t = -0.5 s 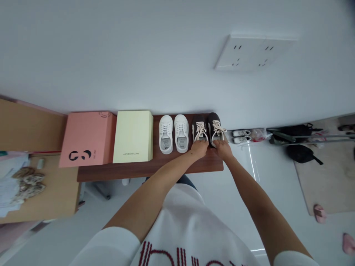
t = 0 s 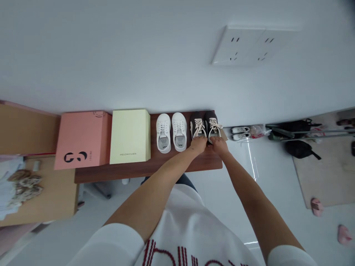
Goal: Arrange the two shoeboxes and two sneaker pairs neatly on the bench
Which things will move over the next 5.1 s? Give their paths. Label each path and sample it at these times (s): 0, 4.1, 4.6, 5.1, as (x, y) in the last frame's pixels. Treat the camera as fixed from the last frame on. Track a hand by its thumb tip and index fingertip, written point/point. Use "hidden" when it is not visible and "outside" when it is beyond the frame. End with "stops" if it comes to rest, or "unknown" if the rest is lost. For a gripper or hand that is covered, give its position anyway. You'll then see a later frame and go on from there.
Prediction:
pale yellow shoebox: (130, 137) (117, 149) (132, 145) (133, 141)
left hand: (203, 144)/(205, 143) (110, 180)/(109, 159) (130, 173)/(126, 148) (149, 155)/(147, 141)
right hand: (210, 146)/(211, 143) (142, 146)/(145, 145) (134, 145)/(143, 140) (173, 149)/(174, 147)

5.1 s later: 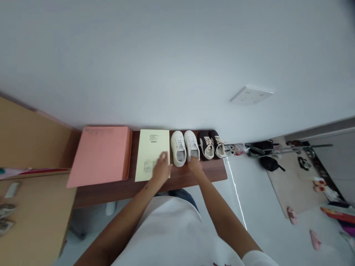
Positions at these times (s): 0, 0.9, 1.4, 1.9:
white sneaker: (192, 146) (196, 152) stops
left hand: (172, 167)/(168, 154) (206, 158)/(203, 150) (214, 155)/(212, 156) (217, 163)/(207, 154)
right hand: (190, 161)/(189, 159) (216, 156)/(216, 152) unknown

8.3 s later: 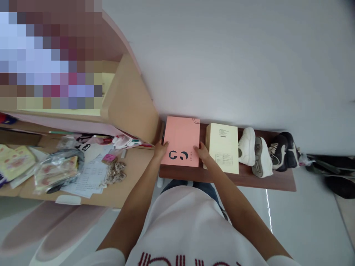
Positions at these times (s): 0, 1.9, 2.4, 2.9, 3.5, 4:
left hand: (170, 142)/(166, 138) (220, 153)/(214, 150) (223, 153)/(215, 146) (222, 154)/(214, 147) (214, 146)/(214, 150) (212, 149)/(210, 147)
right hand: (194, 146)/(198, 142) (237, 150)/(231, 149) unknown

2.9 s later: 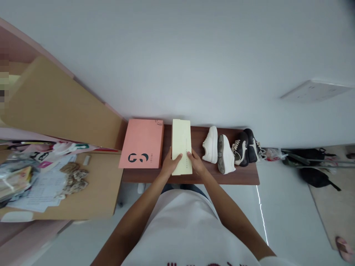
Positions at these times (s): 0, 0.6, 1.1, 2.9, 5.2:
pale yellow shoebox: (181, 146) (189, 146) (184, 145) stops
white sneaker: (225, 154) (225, 154) (225, 154) (223, 154) (221, 145)
left hand: (179, 155)/(174, 148) (177, 147)/(179, 151) (173, 150)/(173, 149) (211, 163)/(204, 156) (241, 166)/(236, 160)
right hand: (188, 152)/(187, 146) (199, 149)/(200, 146) (193, 150)/(193, 147) (226, 174)/(230, 167) (249, 159)/(251, 156)

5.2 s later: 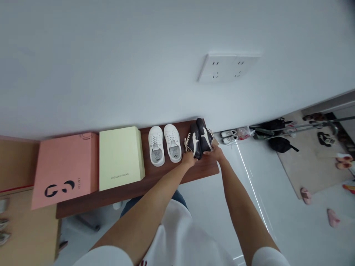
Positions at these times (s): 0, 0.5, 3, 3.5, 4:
pink shoebox: (65, 168) (65, 168) (66, 180) (66, 170) (68, 167)
pale yellow shoebox: (121, 157) (121, 157) (121, 157) (119, 158) (110, 164)
left hand: (197, 161)/(193, 155) (200, 154)/(200, 151) (50, 214)/(51, 192) (86, 184)/(84, 171) (107, 199)/(101, 176)
right hand: (204, 152)/(208, 147) (208, 152)/(209, 149) (77, 181)/(96, 172) (101, 169)/(117, 159) unknown

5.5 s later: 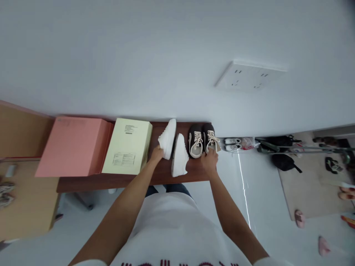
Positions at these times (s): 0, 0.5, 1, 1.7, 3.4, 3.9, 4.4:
pink shoebox: (75, 146) (75, 146) (75, 146) (75, 146) (81, 149) (74, 150) (66, 151)
black sneaker with cream laces: (196, 140) (198, 143) (198, 149) (192, 152) stops
black sneaker with cream laces: (210, 139) (217, 143) (211, 140) (202, 146) stops
left hand: (163, 154)/(163, 148) (201, 155)/(202, 155) (195, 172)/(197, 163) (73, 184)/(84, 176) (57, 149)/(66, 147) unknown
right hand: (204, 156)/(206, 152) (227, 146)/(223, 148) (217, 146)/(215, 152) (97, 179)/(105, 163) (87, 150)/(116, 149) unknown

